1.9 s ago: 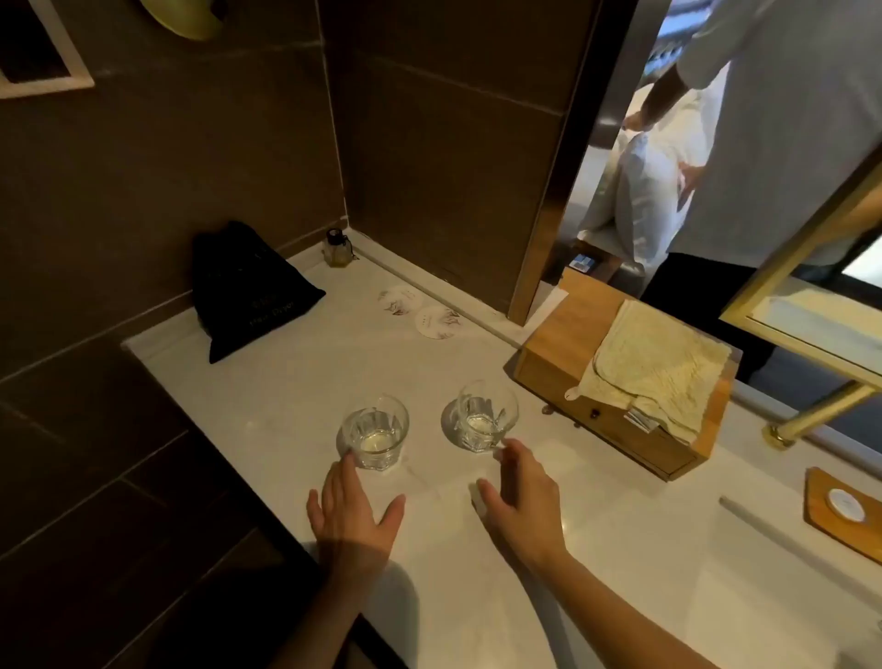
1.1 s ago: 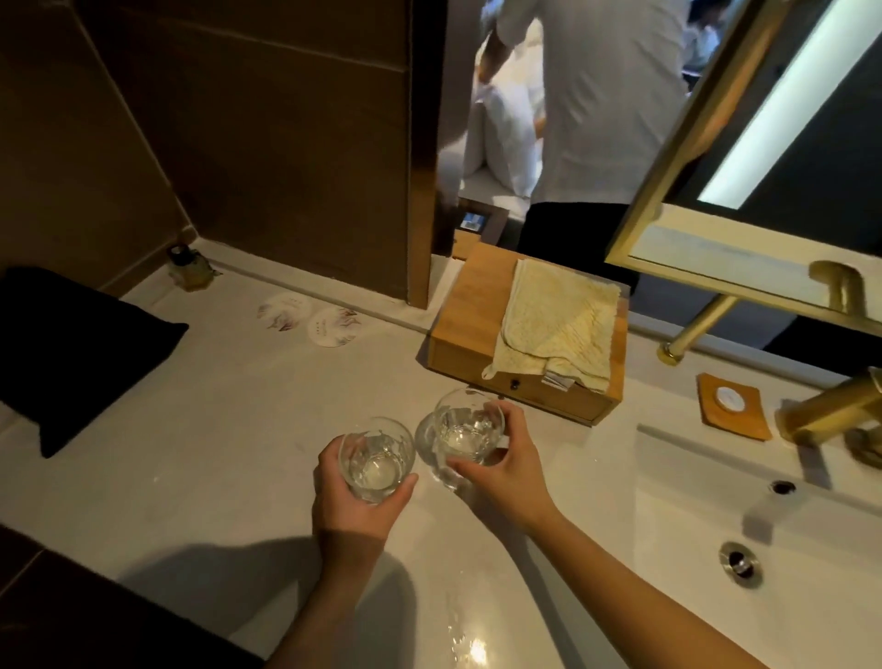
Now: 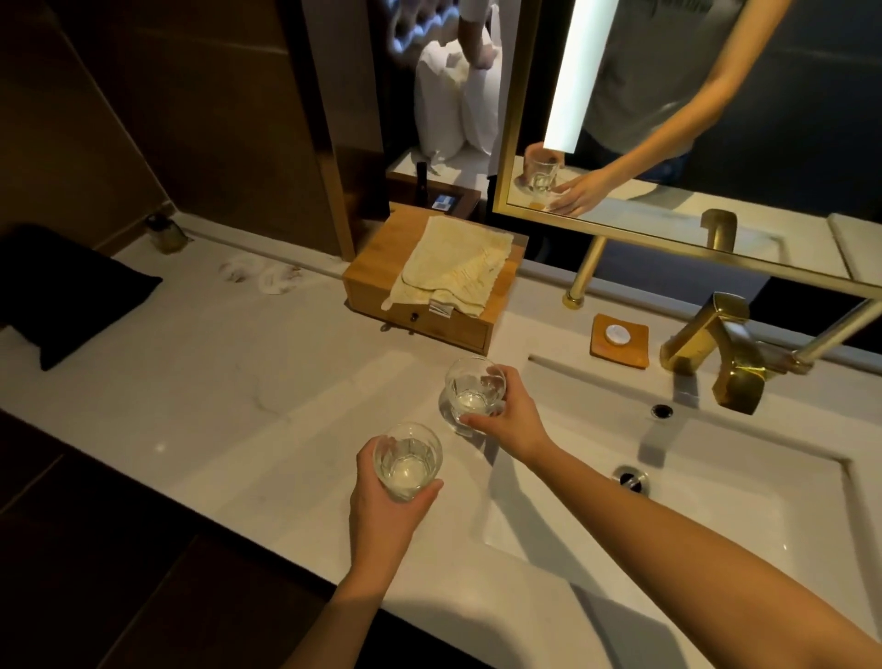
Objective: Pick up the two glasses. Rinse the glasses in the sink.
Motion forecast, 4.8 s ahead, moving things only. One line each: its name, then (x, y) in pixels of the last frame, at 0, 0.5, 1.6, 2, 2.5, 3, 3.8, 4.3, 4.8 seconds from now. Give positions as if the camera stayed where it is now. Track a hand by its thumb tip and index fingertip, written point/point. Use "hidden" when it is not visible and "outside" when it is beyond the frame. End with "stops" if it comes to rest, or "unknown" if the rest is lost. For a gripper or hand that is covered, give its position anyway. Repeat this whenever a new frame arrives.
clear drinking glass: (474, 395) (515, 420) (693, 460) (701, 436) (706, 435) (702, 440) stops
square gold faucet handle: (773, 357) (773, 357) (773, 357) (751, 358) (756, 357) (776, 361) stops
left hand: (444, 488)/(389, 438) (453, 427)/(447, 401) (699, 439)/(710, 448) (704, 415)/(710, 425) (711, 416)/(717, 425) (705, 400)/(718, 412) (711, 425)/(722, 443) (714, 445)/(727, 457) (718, 449)/(726, 449)
right hand: (459, 418)/(486, 370) (500, 445)/(529, 393) (800, 394)/(792, 380) (724, 355)/(738, 337) (740, 358)/(737, 344) (731, 406)/(701, 408) (711, 417)/(674, 434) (706, 415)/(682, 445) (716, 414)/(671, 437)

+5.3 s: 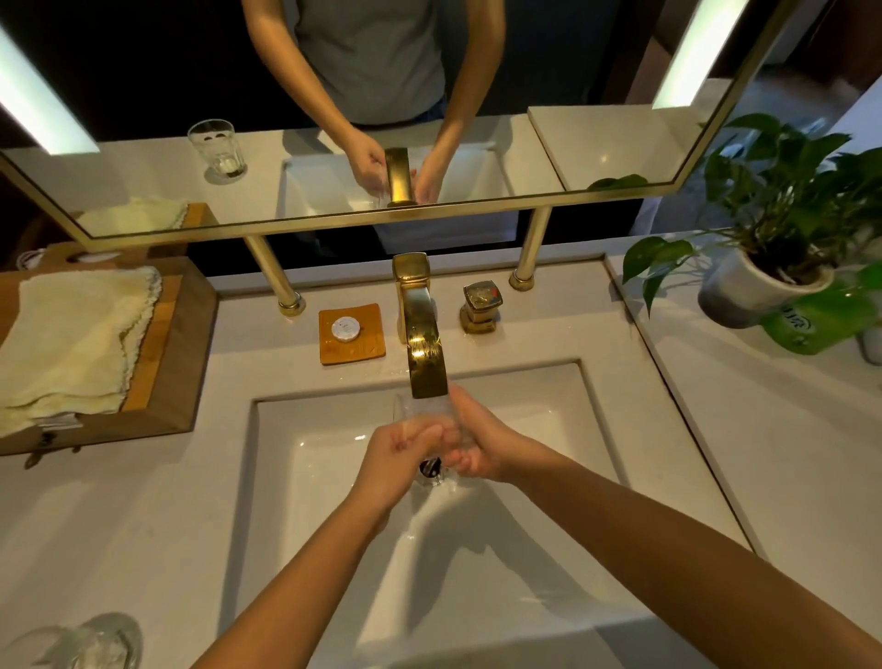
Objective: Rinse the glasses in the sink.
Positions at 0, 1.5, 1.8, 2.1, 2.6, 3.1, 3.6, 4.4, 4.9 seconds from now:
clear drinking glass: (430, 430) (419, 419) (410, 429) (410, 425) (422, 428) (438, 432) (422, 441) (439, 432) (444, 452)
left hand: (440, 430)/(454, 425) (452, 444)/(411, 391) (442, 441)/(401, 397) (442, 456)/(393, 396) (451, 453)/(406, 401) (461, 455)/(417, 398) (454, 484)/(414, 418) (460, 473)/(433, 404) (471, 481)/(435, 423)
right hand: (441, 383)/(421, 428) (435, 391)/(426, 399) (410, 425)/(402, 430) (410, 457)/(415, 461) (405, 457)/(417, 468) (421, 470)/(412, 463) (424, 474)/(407, 467) (438, 419)/(449, 412) (408, 443)/(412, 469)

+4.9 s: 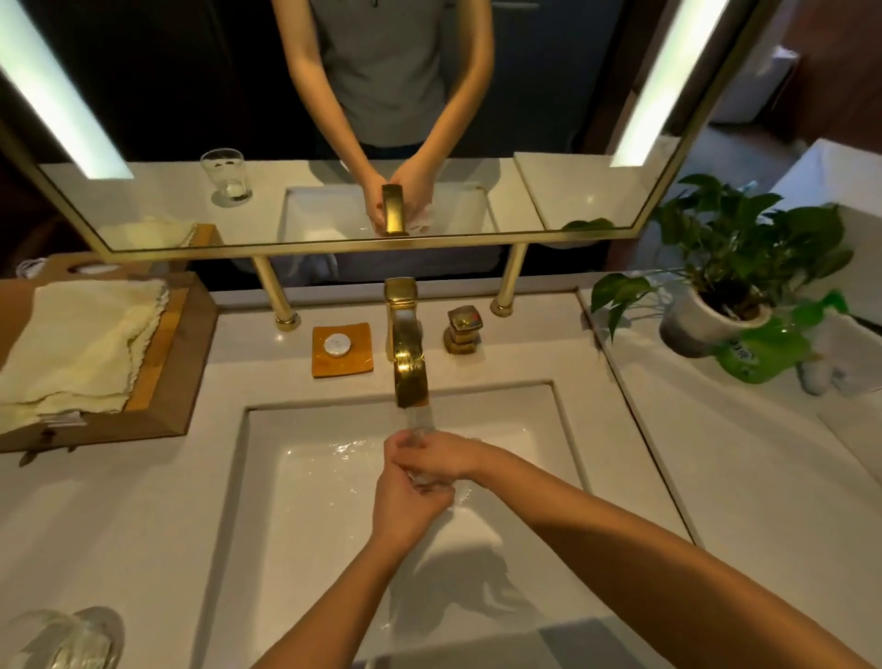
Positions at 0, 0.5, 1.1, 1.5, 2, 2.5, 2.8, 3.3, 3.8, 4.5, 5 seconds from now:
clear drinking glass: (423, 459) (408, 441) (409, 470) (413, 463) (425, 451) (433, 450) (430, 456) (442, 472) (497, 488) (569, 343) (577, 318)
left hand: (447, 488)/(416, 433) (437, 473)/(404, 420) (396, 438)/(409, 444) (406, 439)/(428, 450) (402, 431)/(422, 440) (416, 436)/(439, 440) (403, 438)/(426, 438) (432, 465)/(441, 462) (504, 478)/(516, 471) (571, 350)/(578, 343) (583, 330)/(593, 330)
right hand: (391, 449)/(393, 474) (398, 468)/(405, 473) (398, 432)/(396, 434) (403, 425)/(397, 433) (402, 434)/(403, 418) (462, 334)/(453, 301) (451, 331)/(462, 300) (455, 414)/(452, 389) (494, 518)/(485, 473) (558, 355)/(583, 319) (568, 332)/(592, 312)

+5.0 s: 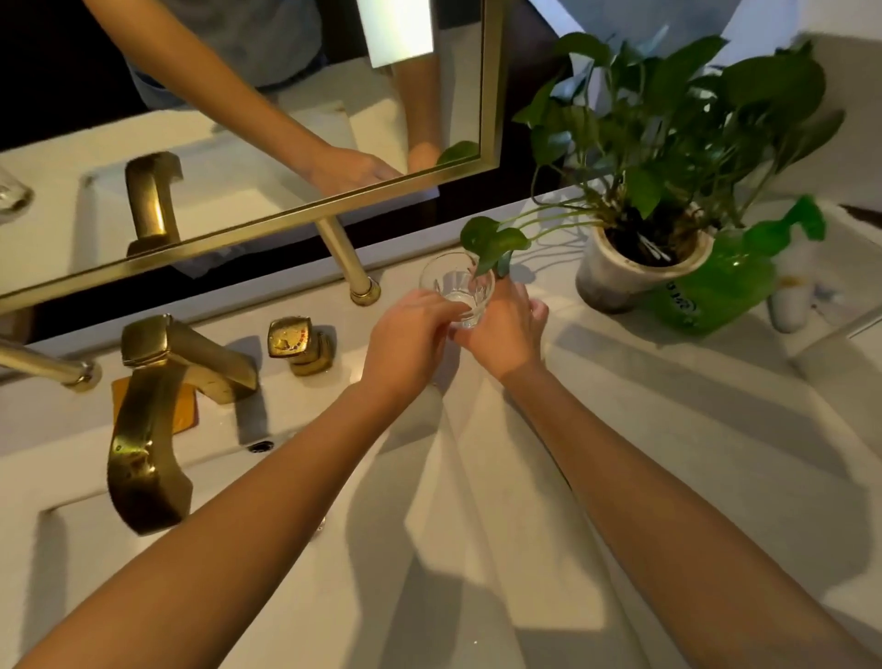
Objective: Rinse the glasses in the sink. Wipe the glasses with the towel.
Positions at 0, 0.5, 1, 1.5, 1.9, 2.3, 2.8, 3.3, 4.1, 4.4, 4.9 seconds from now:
clear drinking glass: outside outside outside outside outside outside outside (97, 661) (248, 538) (253, 520) (253, 511)
square gold faucet handle: (295, 342) (295, 342) (295, 342) (295, 342) (295, 342) (295, 342) (295, 342) (295, 342) (295, 342) (289, 335) (270, 356)
left hand: (450, 321)/(468, 314) (456, 364)/(448, 300) (308, 639)/(299, 539) outside outside outside outside outside (219, 540)/(235, 553) (208, 515)/(236, 513) (206, 511)/(245, 512)
right hand: (449, 312)/(482, 275) (473, 345)/(499, 295) (356, 601)/(348, 517) outside/(83, 668) outside outside outside outside (270, 415)/(265, 384) (272, 348)/(268, 327) (219, 474)/(240, 465)

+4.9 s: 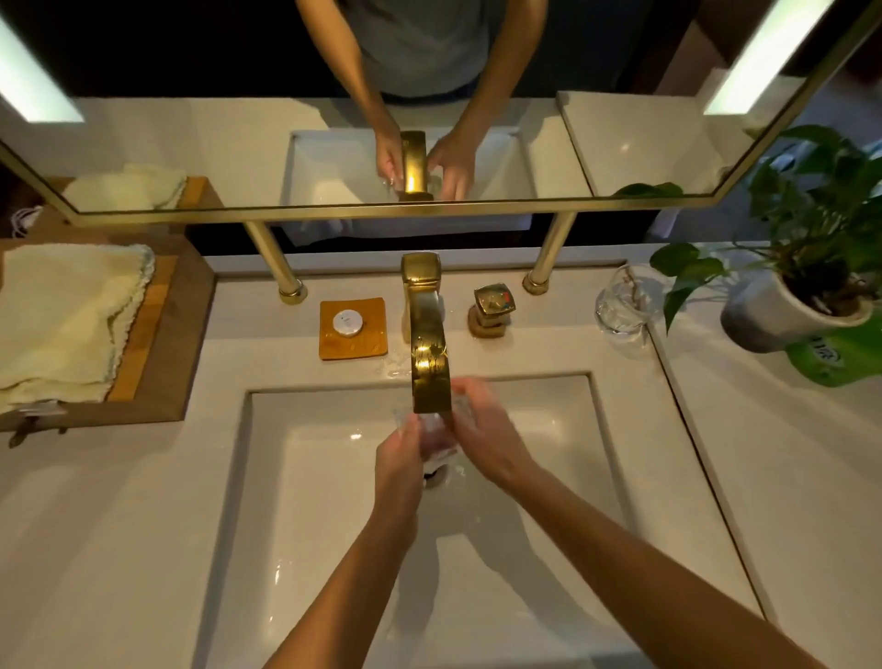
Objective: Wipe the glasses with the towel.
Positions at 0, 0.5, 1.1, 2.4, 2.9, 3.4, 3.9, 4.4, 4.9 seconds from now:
clear drinking glass: (431, 436) (431, 439) (444, 468) (440, 448) (409, 441) (423, 441) (416, 426) (440, 439) (435, 440)
left hand: (422, 418)/(452, 428) (421, 424)/(436, 427) (444, 467)/(459, 486) (450, 439)/(455, 459) (385, 433)/(381, 423) (456, 468)/(417, 414) (455, 444)/(410, 402) (465, 480)/(438, 432) (445, 450)/(422, 424)
right hand: (443, 390)/(441, 392) (434, 406)/(428, 415) (437, 461)/(416, 469) (427, 481)/(419, 452) (393, 487)/(411, 438) (433, 426)/(430, 427) (432, 411)/(428, 421) (412, 445)/(420, 471) (418, 481)/(422, 486)

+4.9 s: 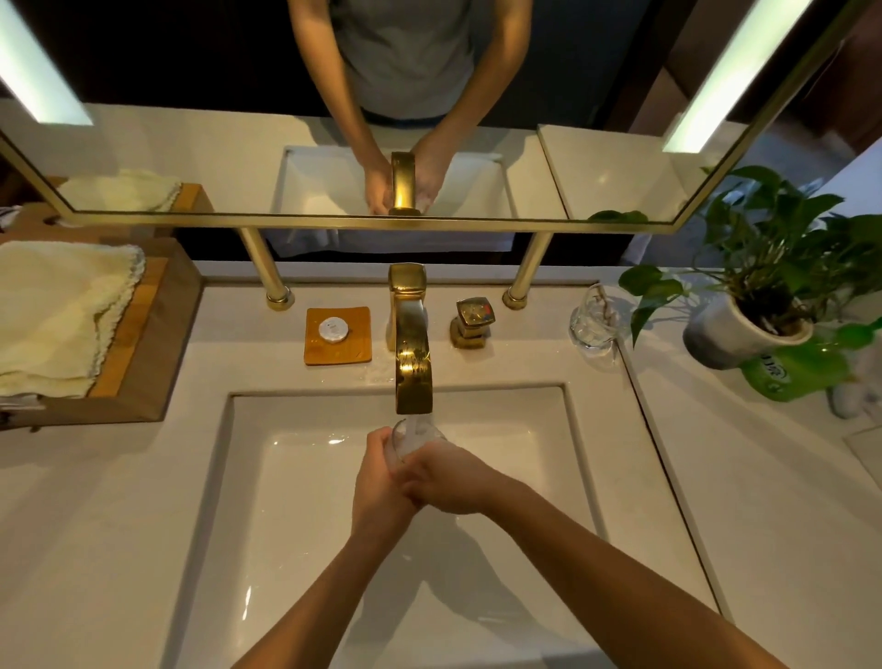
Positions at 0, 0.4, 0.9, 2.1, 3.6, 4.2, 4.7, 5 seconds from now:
clear drinking glass: (415, 446) (410, 443) (413, 442) (415, 443) (416, 455) (403, 464) (433, 467) (409, 454)
left hand: (424, 453)/(403, 428) (400, 448)/(395, 430) (394, 440)/(409, 431) (405, 451)/(416, 444) (437, 471)/(419, 439) (425, 448)/(416, 450) (426, 439)/(434, 456) (403, 430)/(424, 439)
right hand: (398, 482)/(402, 488) (383, 470)/(386, 473) (398, 465)/(406, 475) (382, 452)/(394, 465) (388, 473)/(404, 485) (392, 453)/(401, 424) (435, 426)/(415, 449) (442, 388)/(432, 387)

